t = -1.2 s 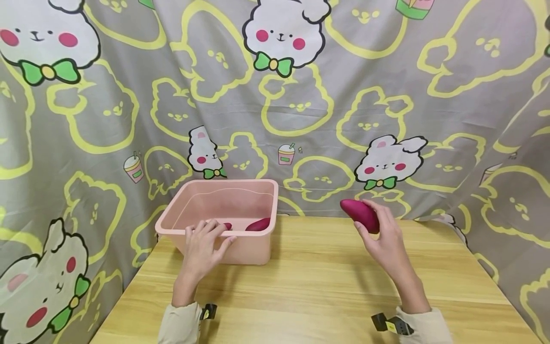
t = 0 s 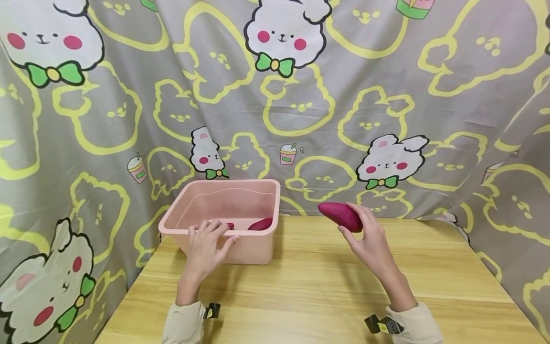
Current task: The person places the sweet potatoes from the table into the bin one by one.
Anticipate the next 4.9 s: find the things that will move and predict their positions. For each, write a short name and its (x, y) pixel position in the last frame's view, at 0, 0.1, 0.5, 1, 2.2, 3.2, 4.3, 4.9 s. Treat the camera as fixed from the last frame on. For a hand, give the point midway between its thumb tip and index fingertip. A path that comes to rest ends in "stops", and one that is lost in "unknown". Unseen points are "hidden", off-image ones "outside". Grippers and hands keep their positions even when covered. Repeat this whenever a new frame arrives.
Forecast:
purple-red sweet potato: (341, 216) (340, 215) (335, 210) (325, 206) (299, 203) (276, 201) (262, 210) (260, 212)
right hand: (345, 217) (344, 217) (339, 213) (328, 208) (301, 204) (279, 203) (263, 206) (258, 202)

